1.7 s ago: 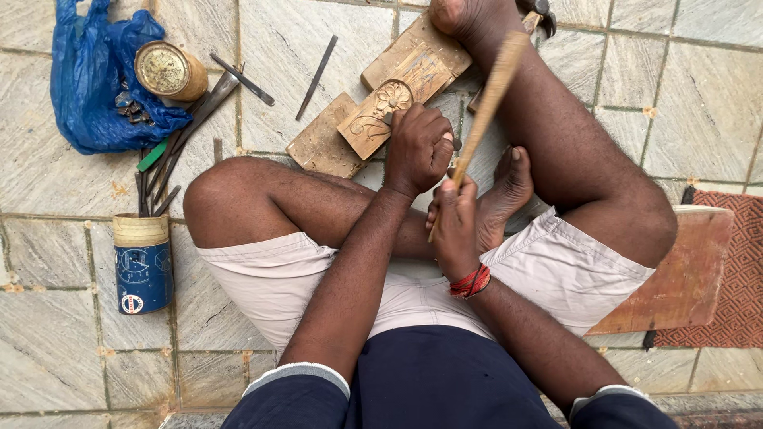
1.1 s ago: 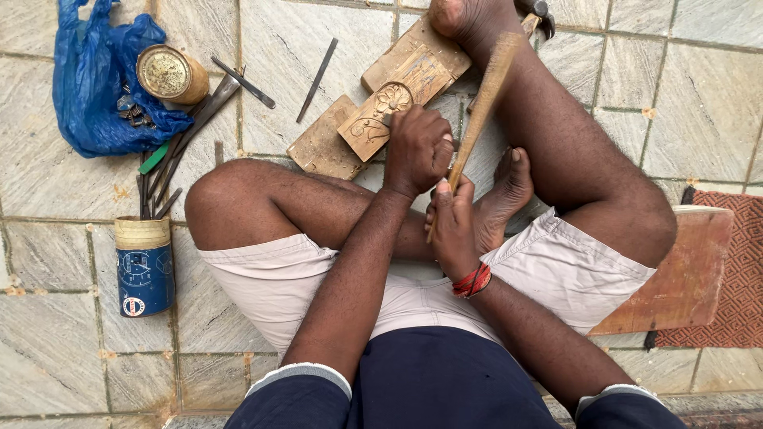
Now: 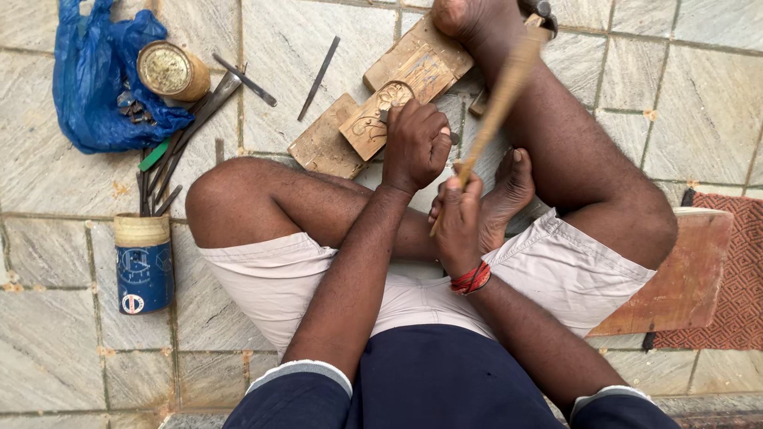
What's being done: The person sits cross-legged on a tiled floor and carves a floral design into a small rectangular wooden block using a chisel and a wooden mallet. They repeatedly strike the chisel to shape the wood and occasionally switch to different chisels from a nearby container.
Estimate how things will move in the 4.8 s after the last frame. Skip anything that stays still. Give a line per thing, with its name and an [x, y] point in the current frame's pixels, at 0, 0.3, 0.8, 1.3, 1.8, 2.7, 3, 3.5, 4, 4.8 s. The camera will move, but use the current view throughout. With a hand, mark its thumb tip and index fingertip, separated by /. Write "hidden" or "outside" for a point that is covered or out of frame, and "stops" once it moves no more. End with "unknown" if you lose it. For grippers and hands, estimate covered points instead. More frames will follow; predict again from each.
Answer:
wooden mallet stick: [492, 117] [485, 107] [485, 110] [499, 107] [465, 101] [465, 94] [483, 97] [477, 91] [445, 97] [512, 92]
wide flat steel chisel: [421, 127] [418, 126] [418, 124] [417, 122] [413, 122] [409, 116] [408, 116] [406, 110] [390, 113] [320, 98]
left hand: [444, 131]/[441, 135] [441, 129]/[439, 133] [439, 126]/[438, 129] [437, 122]/[434, 126] [436, 118]/[436, 122] [434, 113]/[431, 116] [432, 109]/[430, 113] [431, 104]/[426, 105] [421, 95]/[418, 96] [332, 101]/[326, 90]
right hand: [455, 179]/[451, 166] [452, 177]/[447, 167] [450, 176]/[447, 173] [462, 175]/[455, 163] [438, 179]/[439, 168] [452, 172]/[447, 163] [458, 171]/[452, 161] [458, 165]/[449, 158] [451, 167]/[444, 159] [499, 159]/[478, 152]

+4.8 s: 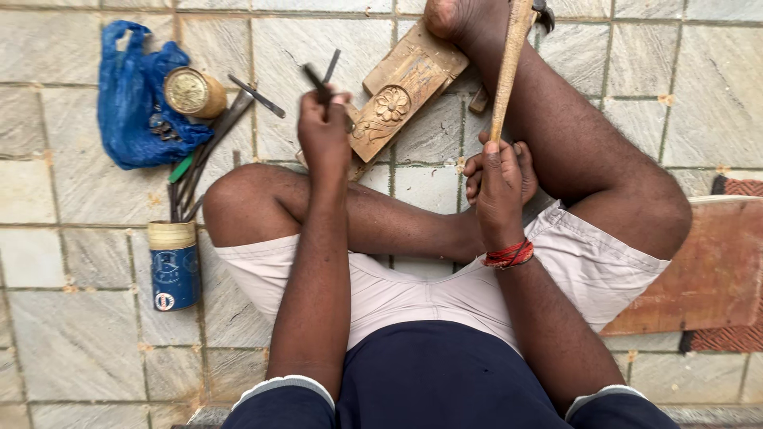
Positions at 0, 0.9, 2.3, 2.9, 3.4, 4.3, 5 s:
wooden mallet stick: [505, 77] [462, 84] [468, 83] [468, 93] [471, 89] [471, 84] [459, 85]
wide flat steel chisel: [324, 93] [387, 79] [308, 75] stops
left hand: [337, 96]/[332, 88] [380, 91]/[389, 79] [301, 79]/[299, 59] [168, 159]/[169, 150] [251, 224]/[247, 189] [179, 172]/[175, 174] [291, 92]/[275, 71]
right hand: [495, 143]/[477, 138] [467, 152]/[475, 121] [460, 164]/[477, 128] [458, 168]/[476, 134] [458, 169]/[478, 134] [458, 166]/[476, 132] [450, 166]/[468, 129]

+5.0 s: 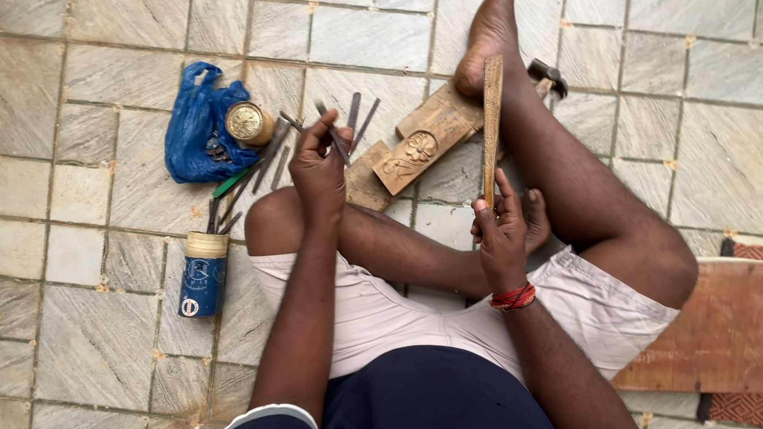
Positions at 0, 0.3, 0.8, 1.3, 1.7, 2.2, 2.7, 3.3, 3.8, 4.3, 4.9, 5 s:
wooden mallet stick: [491, 133] [500, 131] [497, 127] [456, 136] [395, 130] [356, 110] [368, 131] [372, 132] [442, 127] [429, 129] [352, 117] [357, 146]
thin dark steel chisel: [334, 133] [358, 147] [351, 157] [357, 150] [359, 149] [362, 145] [367, 153] [368, 153] [347, 166] [353, 162] [361, 157] [354, 160]
left hand: [346, 130]/[335, 113] [363, 142]/[369, 146] [367, 159]/[362, 152] [371, 151]/[366, 147] [373, 152]/[369, 148] [375, 150]/[370, 148] [375, 155]/[365, 141] [375, 155]/[370, 147] [361, 160]/[355, 158] [365, 161]/[363, 157] [373, 162]/[369, 157] [369, 166]/[361, 154]
right hand: [480, 204]/[499, 172] [487, 201]/[503, 172] [486, 198]/[503, 170] [466, 208]/[474, 175] [436, 197]/[439, 153] [407, 169]/[401, 129] [408, 176]/[399, 136] [413, 180]/[404, 139] [468, 187]/[473, 148] [463, 195]/[467, 158] [404, 191]/[398, 143] [406, 187]/[390, 144]

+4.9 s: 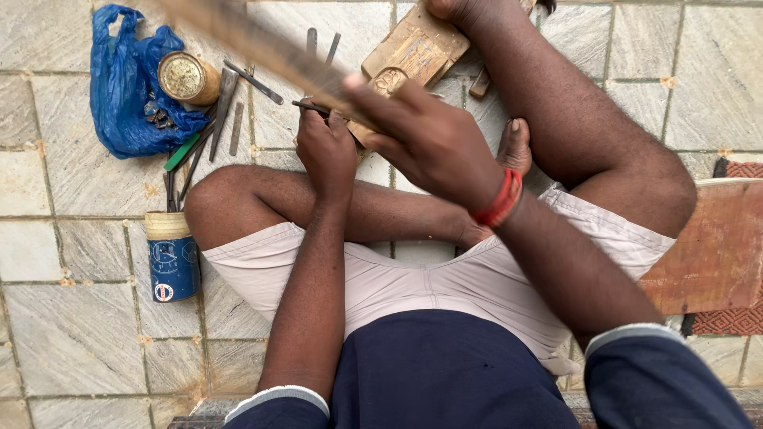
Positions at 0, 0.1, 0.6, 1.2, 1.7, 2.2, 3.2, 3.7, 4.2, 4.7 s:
wooden mallet stick: [286, 60] [302, 98] [329, 63] [434, 72] [481, 73] [467, 82] [452, 76] [455, 76] [447, 80] [436, 88]
thin dark steel chisel: [318, 108] [311, 113] [268, 137] [199, 177] [183, 263] [221, 246] [220, 193] [255, 169] stops
blue cylindrical tool can: [173, 257] [173, 257] [173, 257] [173, 257] [173, 257] [173, 257] [173, 257] [156, 280] [161, 273] [170, 269]
left hand: [334, 113]/[329, 108] [331, 118]/[319, 105] [349, 115]/[348, 111] [214, 160]/[210, 151] [184, 273]/[197, 271] [185, 252]/[212, 243] [216, 192]/[235, 187] [203, 242]/[115, 244] [192, 284]/[133, 258] [170, 196]/[165, 176]
right hand: [369, 148]/[351, 89] [371, 143]/[342, 91] [410, 146]/[405, 97] [463, 158]/[471, 121] [494, 175]/[497, 138] [481, 177]/[485, 145] [472, 167]/[477, 132] [475, 167]/[484, 134] [468, 170]/[478, 133] [461, 179]/[468, 143]

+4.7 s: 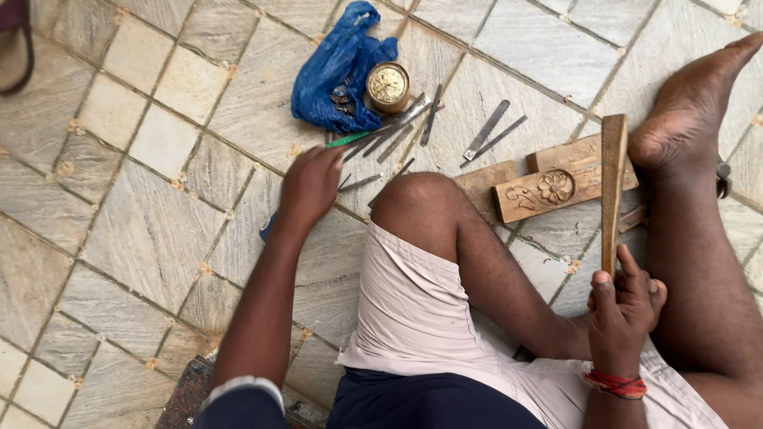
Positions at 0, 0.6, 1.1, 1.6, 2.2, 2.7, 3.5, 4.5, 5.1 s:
wooden mallet stick: [612, 197] [624, 197] [610, 196] [609, 199] [604, 199] [654, 191] [631, 199] [595, 192] [526, 157]
thin dark steel chisel: hidden hidden hidden [371, 137] [415, 135] [507, 164] [463, 166] [476, 171] [480, 190]
left hand: [338, 166]/[342, 149] [364, 119]/[367, 113] [343, 149]/[350, 144] [357, 145]/[352, 147] [406, 139]/[409, 126] [495, 201]/[520, 165] [478, 170]/[470, 164] [488, 177]/[484, 172] [492, 187]/[482, 175]
right hand: [596, 279]/[616, 253] [607, 276]/[628, 249] [595, 277]/[618, 253] [595, 279]/[616, 253] [596, 280]/[615, 251] [625, 275]/[642, 248] [609, 277]/[621, 252] [592, 269]/[612, 234] [564, 226]/[578, 184]

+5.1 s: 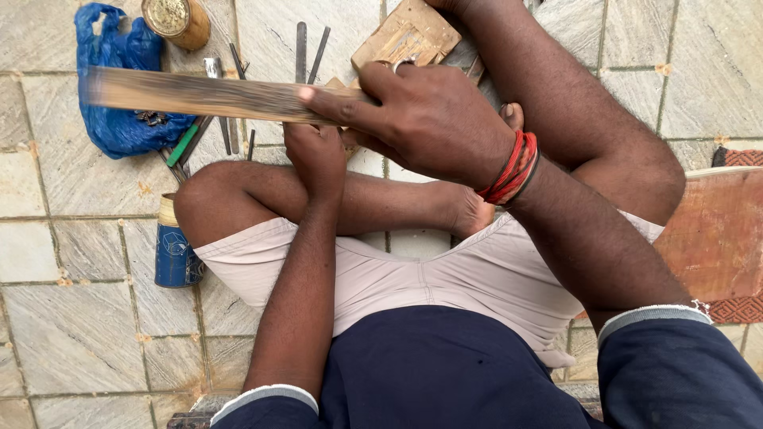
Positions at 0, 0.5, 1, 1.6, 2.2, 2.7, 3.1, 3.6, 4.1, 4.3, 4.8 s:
wooden mallet stick: [232, 99] [257, 104] [259, 62] [210, 91] [281, 106] [221, 116] [290, 121] [263, 65] [185, 80] [182, 90] [286, 83]
thin dark steel chisel: [320, 126] [321, 130] [302, 122] [310, 127] [317, 131] [310, 124] [304, 118] [297, 111] [303, 109] [305, 108] [311, 106]
left hand: [328, 117]/[312, 109] [326, 116]/[319, 108] [318, 114]/[314, 113] [324, 121]/[312, 116] [326, 122]/[313, 114] [325, 125]/[320, 118] [329, 125]/[320, 118] [312, 104]/[310, 102] [320, 111]/[311, 102] [325, 116]/[317, 103] [320, 105]/[311, 96]
right hand: [348, 141]/[307, 96] [362, 138]/[317, 101] [375, 131]/[349, 75] [372, 153]/[354, 79] [371, 136]/[327, 99] [365, 127]/[318, 120] [380, 129]/[327, 119] [386, 123]/[351, 82] [363, 142]/[335, 94] [344, 135]/[316, 100] [360, 119]/[323, 84]

